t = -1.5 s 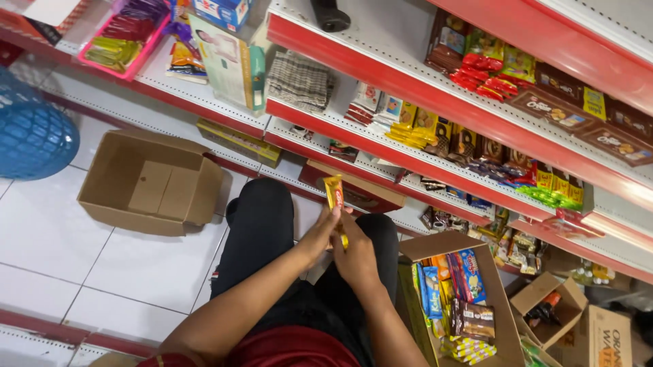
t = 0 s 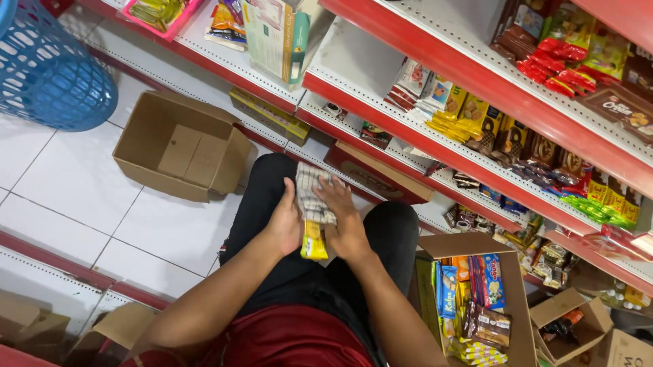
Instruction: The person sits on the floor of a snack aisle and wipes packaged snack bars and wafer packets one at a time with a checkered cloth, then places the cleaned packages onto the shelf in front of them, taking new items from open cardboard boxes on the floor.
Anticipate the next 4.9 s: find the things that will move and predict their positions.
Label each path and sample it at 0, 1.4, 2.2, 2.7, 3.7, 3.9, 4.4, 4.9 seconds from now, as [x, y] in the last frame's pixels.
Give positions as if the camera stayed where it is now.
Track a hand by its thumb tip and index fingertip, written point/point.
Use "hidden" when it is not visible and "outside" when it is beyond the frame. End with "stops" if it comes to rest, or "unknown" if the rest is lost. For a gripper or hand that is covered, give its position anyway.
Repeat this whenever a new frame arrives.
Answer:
gold and yellow snack bar: [313, 232] [295, 208] [281, 191] [275, 179] [288, 172] [291, 174] [288, 172] [302, 160]
checkered cloth: [316, 194] [305, 226] [350, 45] [336, 53] stops
black handheld barcode scanner: outside outside outside outside [333, 222] [325, 227] [336, 202] outside
left hand: [294, 181]/[325, 181] [288, 168]/[297, 169] [257, 164]/[280, 163] [274, 169]/[278, 158] [282, 194]/[292, 156] [283, 196]/[294, 156] [281, 181]/[296, 152] [282, 153]/[303, 133]
right hand: [332, 226]/[315, 188] [312, 250]/[309, 218] [326, 83]/[338, 50] outside [354, 246]/[344, 212] [349, 251]/[335, 219] [353, 237]/[340, 194] [350, 44]/outside

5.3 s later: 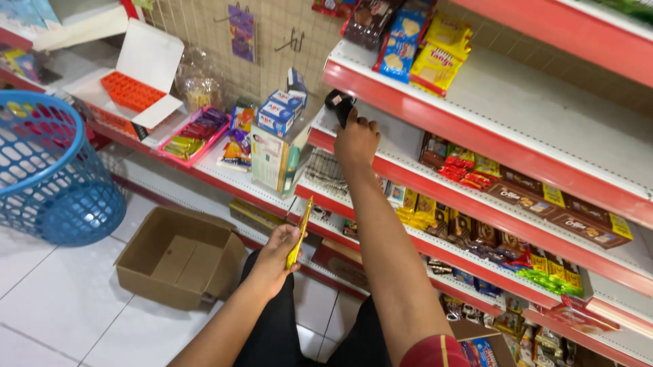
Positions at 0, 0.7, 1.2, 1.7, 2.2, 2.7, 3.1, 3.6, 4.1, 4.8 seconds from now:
gold and yellow snack bar: [301, 232] [359, 194] [402, 147] [415, 145] stops
black handheld barcode scanner: [341, 106] [351, 123] stops
left hand: [295, 232]/[296, 233] [350, 224]/[349, 183] [401, 156]/[400, 132] [405, 150]/[407, 138] [402, 152]/[407, 138] [401, 153]/[407, 138] [400, 154]/[405, 138] [400, 154]/[404, 138] [407, 153]/[404, 132] [441, 357]/[449, 341]
right hand: [338, 128]/[354, 108] [399, 192]/[398, 183] [376, 297]/[383, 287] [380, 297]/[382, 296] [379, 299]/[381, 297] [380, 300]/[381, 299] [379, 300]/[380, 300] [380, 300]/[381, 300] [378, 299]/[380, 299] [444, 365]/[440, 359]

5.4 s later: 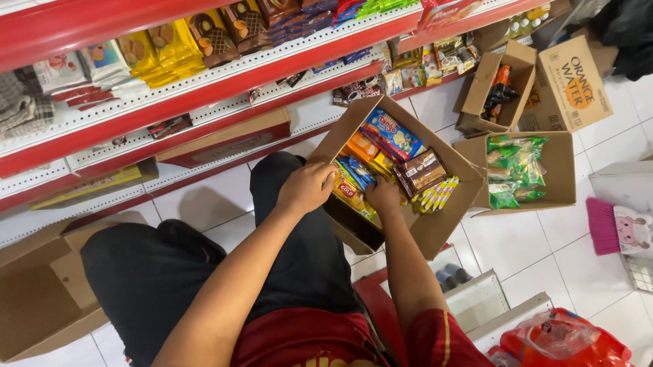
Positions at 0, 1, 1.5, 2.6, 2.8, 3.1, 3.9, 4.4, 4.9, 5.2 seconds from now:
gold and yellow snack bar: [350, 194] [350, 194] [363, 184] [140, 226] [107, 236] [87, 256] [110, 269] [183, 245] [176, 244] [168, 252]
checkered cloth: [22, 102] [22, 102] [22, 102] [22, 102] [22, 102] [25, 78] [193, 184] [171, 241] [237, 242] [225, 188]
left hand: [332, 174]/[334, 171] [330, 175]/[333, 170] [327, 176]/[329, 172] [162, 210]/[172, 197] [145, 221]/[136, 205] [132, 239]/[127, 220] [158, 263]/[136, 221] [196, 240]/[196, 213] [178, 226]/[188, 213] [175, 225]/[190, 207]
right hand: [370, 183]/[377, 175] [351, 205]/[361, 186] [361, 190]/[373, 182] [170, 213]/[167, 194] [97, 170]/[84, 152] [62, 107]/[43, 77] [192, 189]/[200, 170] [222, 242]/[171, 241] [268, 248]/[243, 242] [235, 195]/[230, 179]

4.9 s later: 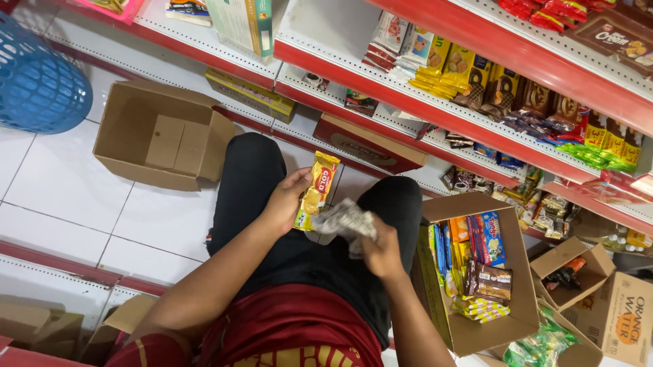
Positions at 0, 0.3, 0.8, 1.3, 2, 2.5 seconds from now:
gold and yellow snack bar: [317, 191] [316, 193] [306, 176] [273, 161] [262, 159] [268, 158]
checkered cloth: [347, 223] [380, 181] [310, 201] [321, 116] [308, 14] [308, 14]
left hand: [309, 176]/[318, 171] [314, 174]/[330, 170] [291, 156]/[319, 157] [275, 150]/[273, 131] [262, 152]/[261, 131] [268, 159]/[273, 135]
right hand: [361, 245]/[347, 226] [381, 191]/[385, 178] [317, 222]/[313, 199] [328, 123]/[340, 101] [290, 55]/[300, 59] unknown

